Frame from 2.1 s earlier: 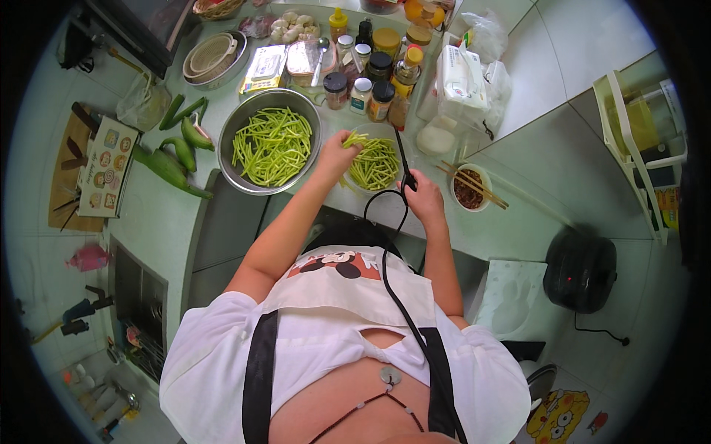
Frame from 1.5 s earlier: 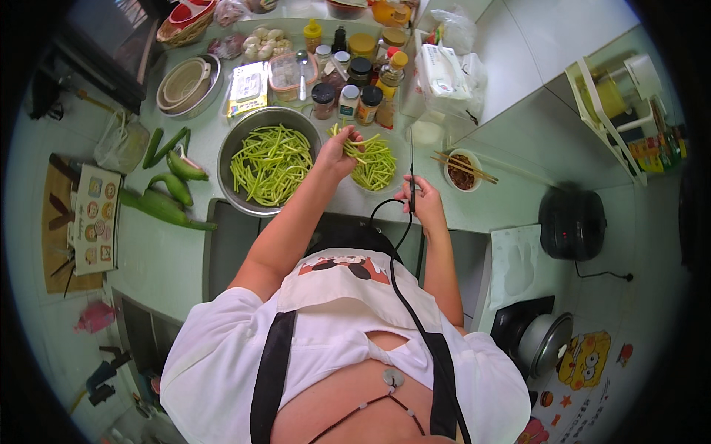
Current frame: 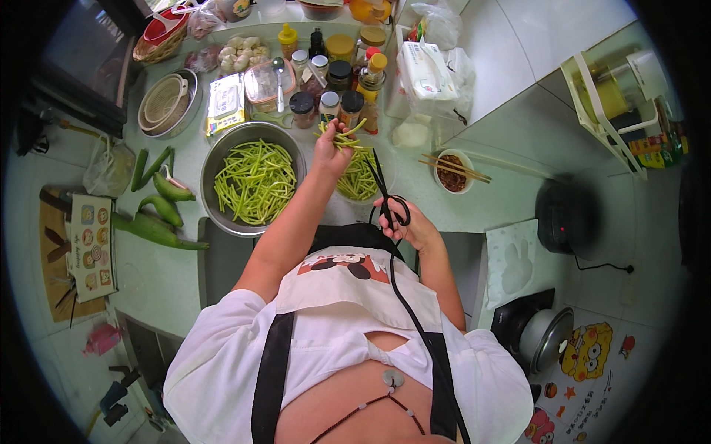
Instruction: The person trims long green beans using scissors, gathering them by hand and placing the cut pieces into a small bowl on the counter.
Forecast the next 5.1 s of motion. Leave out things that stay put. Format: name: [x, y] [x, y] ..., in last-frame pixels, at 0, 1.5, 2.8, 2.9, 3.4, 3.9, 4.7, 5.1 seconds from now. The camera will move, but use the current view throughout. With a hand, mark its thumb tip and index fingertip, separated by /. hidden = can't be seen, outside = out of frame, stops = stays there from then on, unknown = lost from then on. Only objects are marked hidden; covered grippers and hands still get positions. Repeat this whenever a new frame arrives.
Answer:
black-handled scissors: [386, 195] [379, 199] [400, 206] [401, 205] [386, 199] [377, 200] [381, 202] [392, 200]
small bunch of green beans: [344, 135] [352, 155] [350, 138] [350, 136] [352, 147] [360, 156] stops
left hand: [329, 123]/[335, 121] [348, 140]/[358, 135] [359, 134]/[367, 134] [358, 131]/[364, 134] [338, 134]/[348, 137] [345, 139]/[361, 143] [343, 142]/[357, 137] [348, 145]/[359, 145]
right hand: [391, 199]/[379, 205] [373, 211]/[376, 205] [392, 207]/[390, 204] [392, 207]/[391, 204] [383, 216]/[385, 207] [373, 213]/[373, 208] [377, 215]/[376, 213] [385, 210]/[383, 206]

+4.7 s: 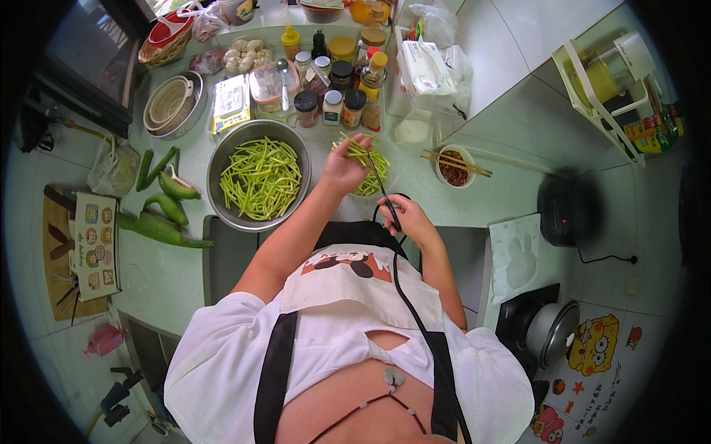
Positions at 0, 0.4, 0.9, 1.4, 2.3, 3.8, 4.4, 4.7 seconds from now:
black-handled scissors: [386, 196] [396, 194] [389, 194] [402, 190] [403, 189] [399, 192] [389, 192] [385, 193]
left hand: [347, 139]/[360, 135] [352, 142]/[362, 142] [366, 149]/[367, 150] [349, 139]/[360, 131] [354, 144]/[372, 135] [359, 156]/[363, 150] [364, 157]/[365, 159] [369, 168]/[368, 170]
right hand: [381, 208]/[380, 207] [389, 204]/[387, 200] [382, 201]/[379, 200] [395, 196]/[393, 196] [396, 196]/[394, 195] [391, 198]/[393, 194] [384, 202]/[384, 199] [379, 199]/[378, 201]

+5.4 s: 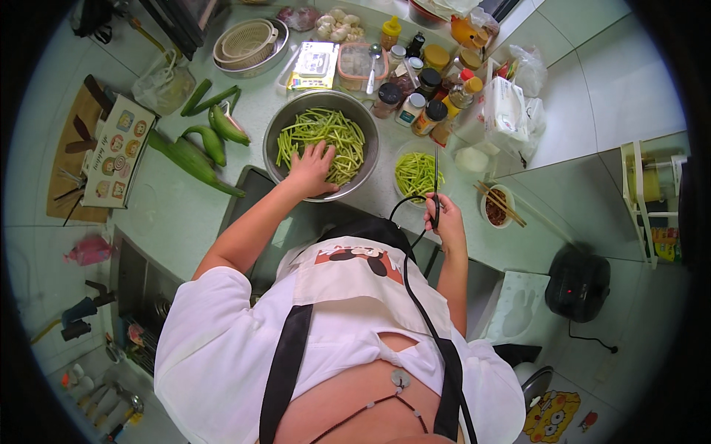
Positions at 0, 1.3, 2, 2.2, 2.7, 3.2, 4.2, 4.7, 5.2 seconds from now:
black-handled scissors: [437, 195] [424, 194] [423, 189] [423, 189] [421, 191] [418, 189] [436, 185] [437, 199] [442, 209]
large bunch of green beans: hidden hidden hidden hidden [307, 134] [300, 126] [307, 122] [412, 131] [430, 149]
left hand: [333, 184]/[332, 146] [324, 174]/[328, 130] [326, 144]/[323, 134] [322, 147]/[326, 138] [300, 146]/[298, 138] [305, 136]/[309, 133] [313, 124]/[313, 122] [414, 133]/[415, 132] [432, 150]/[431, 150]
right hand: [428, 200]/[427, 198] [414, 197]/[415, 193] [412, 195]/[413, 189] [412, 194]/[414, 190] [411, 196]/[411, 192] [407, 195]/[408, 191] [429, 192]/[427, 186] [430, 210]/[427, 198] [437, 215]/[432, 208]

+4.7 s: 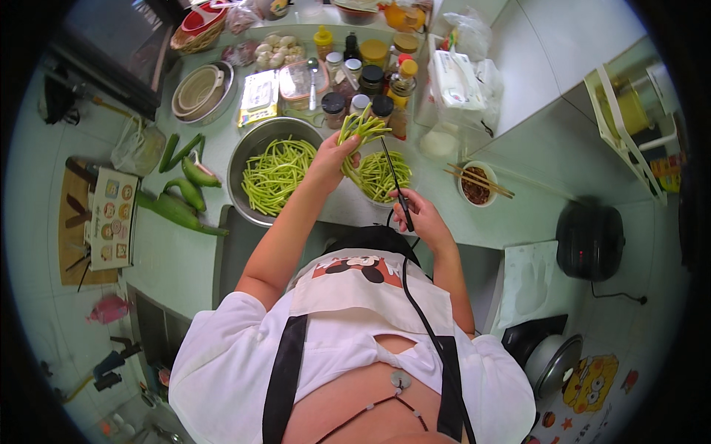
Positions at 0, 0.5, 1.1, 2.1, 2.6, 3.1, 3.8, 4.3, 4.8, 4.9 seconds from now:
black-handled scissors: [400, 195] [410, 204] [409, 201] [406, 201] [410, 203] [410, 206] [408, 205] [413, 201] [404, 202] [403, 202]
large bunch of green beans: [355, 135] [383, 147] [378, 149] [377, 151] [369, 148] [368, 144] [374, 140] [369, 145] [378, 155] [378, 155]
left hand: [357, 137]/[360, 136] [385, 148]/[385, 148] [378, 151]/[379, 149] [378, 153]/[378, 150] [371, 150]/[374, 146] [372, 147]/[374, 141] [377, 145]/[379, 138] [375, 151]/[374, 145] [383, 162]/[382, 156] [383, 163]/[382, 157]
right hand: [395, 209]/[391, 197] [404, 212]/[400, 205] [404, 207]/[399, 205] [399, 206]/[397, 209] [405, 206]/[402, 207] [406, 213]/[404, 212] [404, 215]/[402, 215] [406, 210]/[405, 207] [397, 211]/[396, 207] [398, 209]/[395, 207]

